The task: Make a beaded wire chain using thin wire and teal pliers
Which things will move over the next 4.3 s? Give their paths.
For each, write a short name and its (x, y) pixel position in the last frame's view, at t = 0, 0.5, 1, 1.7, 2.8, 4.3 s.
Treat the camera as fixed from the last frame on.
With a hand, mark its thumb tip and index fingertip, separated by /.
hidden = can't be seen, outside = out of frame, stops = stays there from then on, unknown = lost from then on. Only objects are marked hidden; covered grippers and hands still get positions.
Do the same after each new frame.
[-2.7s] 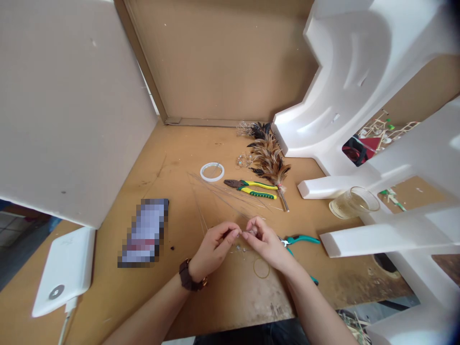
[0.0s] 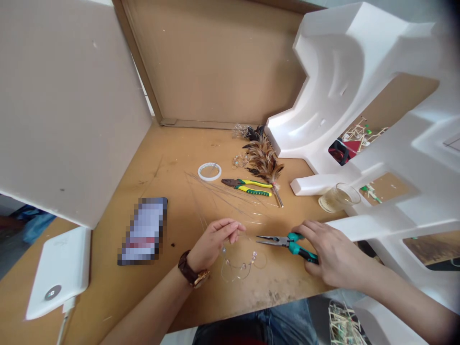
teal-handled needle-nose pliers: (290, 243) (286, 244) (284, 246) (284, 246) (284, 254) (287, 251)
left hand: (237, 224)/(244, 230) (239, 225)/(246, 234) (239, 226)/(246, 235) (239, 228)/(246, 236) (240, 230)/(247, 240) (236, 226)/(247, 226)
right hand: (310, 259)/(295, 240) (304, 259)/(290, 239) (303, 260)/(290, 243) (304, 260)/(290, 243) (305, 271)/(297, 265) (305, 268)/(300, 265)

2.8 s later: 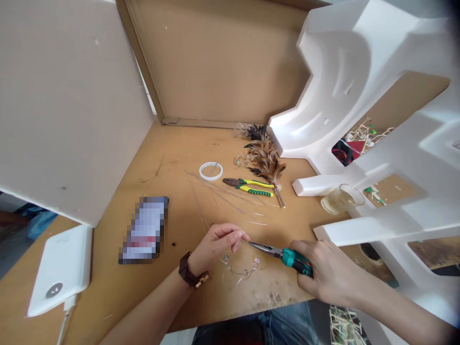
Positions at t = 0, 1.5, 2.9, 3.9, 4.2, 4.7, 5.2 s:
teal-handled needle-nose pliers: (286, 256) (289, 253) (288, 247) (274, 239) (273, 241) (273, 240) (276, 242)
beaded wire chain: (243, 269) (248, 263) (245, 242) stops
left hand: (241, 231)/(248, 241) (237, 227)/(248, 227) (236, 220)/(243, 230) stops
right hand: (308, 274)/(299, 268) (308, 271)/(302, 268) (303, 263)/(293, 253) (284, 250)/(279, 236) (281, 249)/(278, 233) (285, 243)/(281, 231) (286, 252)/(282, 235)

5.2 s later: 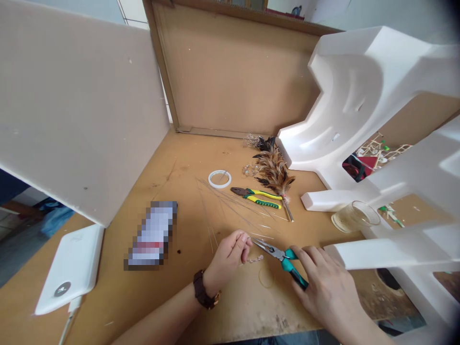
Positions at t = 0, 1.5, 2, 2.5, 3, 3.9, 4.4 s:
teal-handled needle-nose pliers: (285, 259) (283, 260) (283, 260) (293, 262) (274, 255) (295, 250) (295, 250)
beaded wire chain: (253, 258) (256, 259) (258, 261) (248, 246) (249, 254) (253, 264) (253, 258)
left hand: (247, 234)/(251, 247) (249, 238)/(252, 252) (250, 238)/(253, 253) (240, 225)/(244, 233) (242, 226)/(247, 236) (248, 230)/(256, 244) (246, 228)/(255, 238)
right hand: (295, 271)/(291, 252) (290, 271)/(290, 254) (289, 271)/(289, 255) (301, 277)/(292, 257) (278, 264)/(279, 248) (266, 246)/(260, 251) (269, 239)/(262, 246)

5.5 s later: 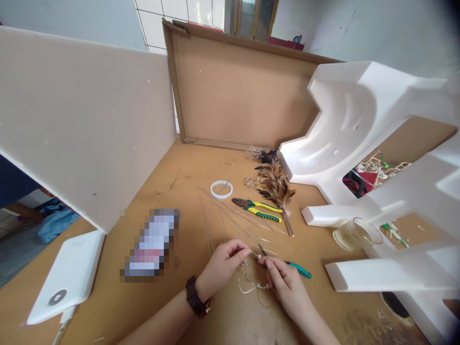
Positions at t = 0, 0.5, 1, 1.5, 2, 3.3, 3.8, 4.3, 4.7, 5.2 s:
left hand: (250, 250)/(249, 257) (246, 247)/(244, 246) (258, 265)/(256, 261) (251, 248)/(255, 259) (252, 249)/(251, 261) (244, 254)/(246, 259) (251, 257)/(256, 250) (249, 262)/(248, 270) (253, 258)/(248, 265) (253, 256)/(251, 262)
right hand: (266, 261)/(258, 265) (268, 258)/(260, 263) (260, 264)/(263, 278) (273, 256)/(266, 262) (267, 266)/(265, 263) (274, 245)/(272, 246) (273, 251)/(268, 250) (260, 261)/(259, 267) (258, 265)/(259, 265) (259, 267)/(260, 267)

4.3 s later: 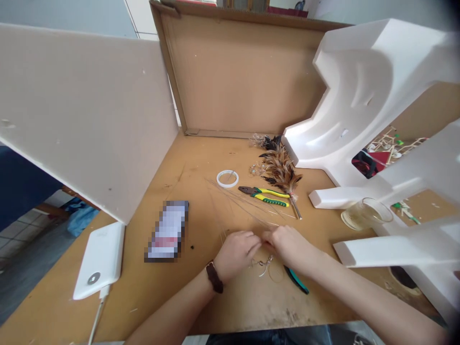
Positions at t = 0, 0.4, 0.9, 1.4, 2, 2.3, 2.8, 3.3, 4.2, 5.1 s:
teal-handled needle-nose pliers: (289, 271) (289, 271) (289, 271) (289, 271) (289, 271) (289, 271) (284, 250) (296, 242) (297, 247) (297, 246)
left hand: (259, 243)/(258, 250) (262, 240)/(259, 245) (262, 237)/(261, 243) (264, 238)/(261, 244) (266, 241)/(263, 246) (265, 241)/(263, 245) (261, 235)/(257, 239) (258, 236)/(253, 238) stops
right hand: (269, 242)/(268, 247) (267, 244)/(268, 245) (268, 246)/(269, 247) (270, 249)/(271, 249) (264, 249)/(268, 250) (262, 247)/(268, 250) (289, 275)/(285, 241) (302, 253)/(302, 243) (308, 243)/(298, 235) (309, 243)/(298, 235)

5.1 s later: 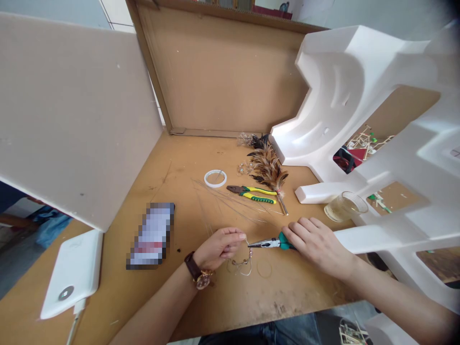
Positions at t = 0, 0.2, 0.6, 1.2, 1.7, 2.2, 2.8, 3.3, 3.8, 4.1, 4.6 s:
teal-handled needle-nose pliers: (282, 241) (282, 242) (285, 245) (294, 243) (281, 248) (275, 247) (275, 247) (277, 250) (283, 243) (285, 248) (285, 248)
right hand: (293, 238)/(284, 231) (294, 238)/(283, 232) (300, 254)/(294, 249) (310, 251)/(301, 243) (291, 242)/(280, 237) (285, 241)/(274, 235) (285, 245)/(278, 241) (293, 263)/(284, 253) (285, 250)/(287, 242) (279, 236)/(274, 231) (249, 236)/(250, 242)

